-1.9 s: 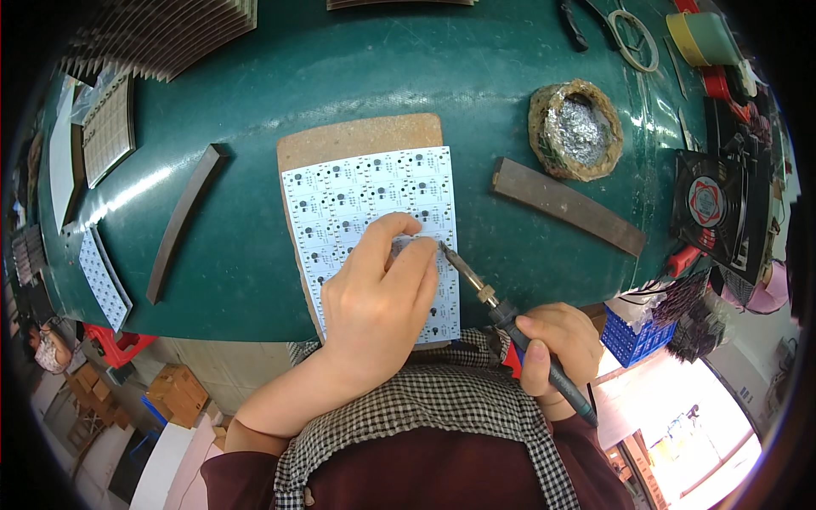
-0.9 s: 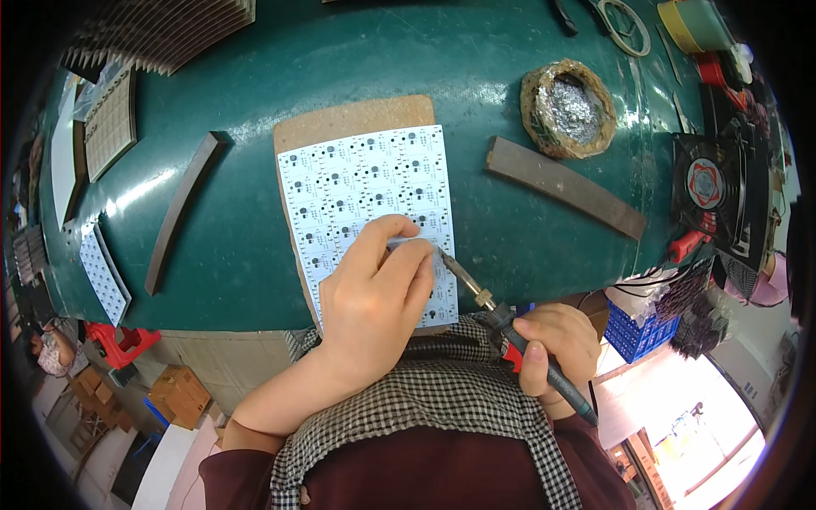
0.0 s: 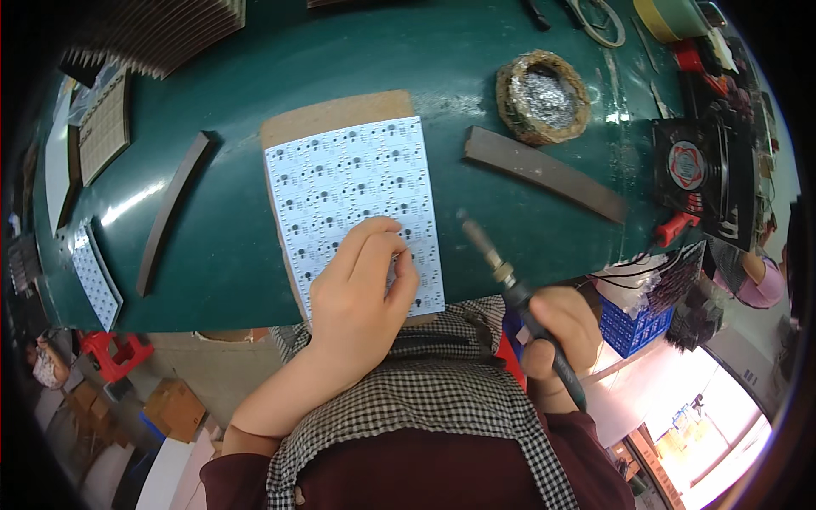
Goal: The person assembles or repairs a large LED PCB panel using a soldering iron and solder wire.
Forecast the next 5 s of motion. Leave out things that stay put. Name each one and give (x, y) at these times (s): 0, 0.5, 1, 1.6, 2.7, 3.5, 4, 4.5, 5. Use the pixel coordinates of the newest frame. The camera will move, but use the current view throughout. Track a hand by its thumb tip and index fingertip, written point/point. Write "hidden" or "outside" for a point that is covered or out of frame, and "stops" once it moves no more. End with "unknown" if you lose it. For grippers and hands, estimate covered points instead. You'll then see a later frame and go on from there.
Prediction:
soldering iron with dark handle: (523, 306) (497, 315) (502, 331) (507, 314) (504, 326) (503, 330) stops
left hand: (398, 260)/(396, 249) (399, 256)/(397, 245) (399, 277)/(401, 266) (394, 264)/(395, 257) (398, 281)/(400, 269) (397, 275)/(400, 264) stops
right hand: (525, 332)/(537, 294) (505, 321)/(502, 296) (511, 340)/(510, 317) (513, 320)/(512, 298) (516, 335)/(513, 316) (514, 341)/(513, 320) (514, 338)/(512, 317) (512, 348)/(512, 327) (515, 341)/(514, 318)

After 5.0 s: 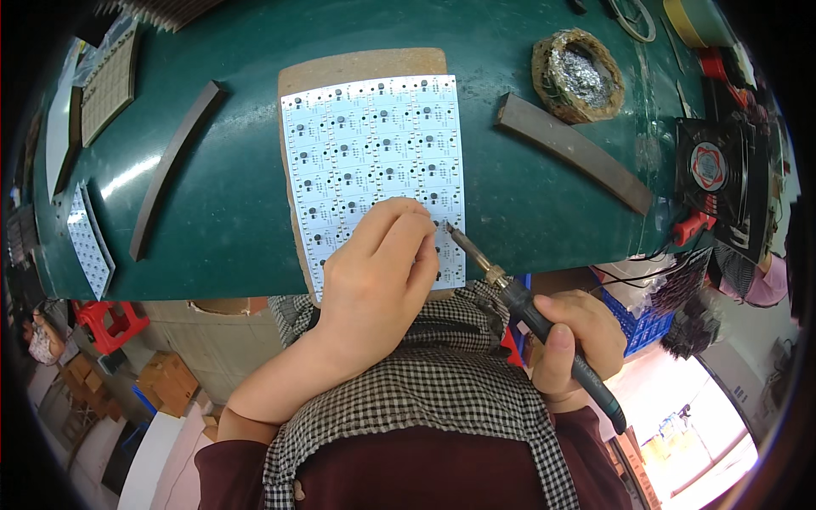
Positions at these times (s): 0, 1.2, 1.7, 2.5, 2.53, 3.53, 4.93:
soldering iron with dark handle: (533, 317) (602, 260) (530, 333) (521, 327) (521, 328) (521, 333) (516, 356)
left hand: (423, 244)/(422, 231) (423, 277)/(424, 264) (423, 263)/(424, 255) (422, 256)/(424, 251) (421, 256)/(425, 251) (424, 265)/(424, 256) (428, 285)/(428, 275)
right hand: (542, 325)/(543, 300) (574, 281)/(605, 250) (538, 343)/(540, 321) (527, 333)/(530, 314) (527, 334)/(530, 314) (530, 340)/(532, 322) (527, 360)/(527, 343)

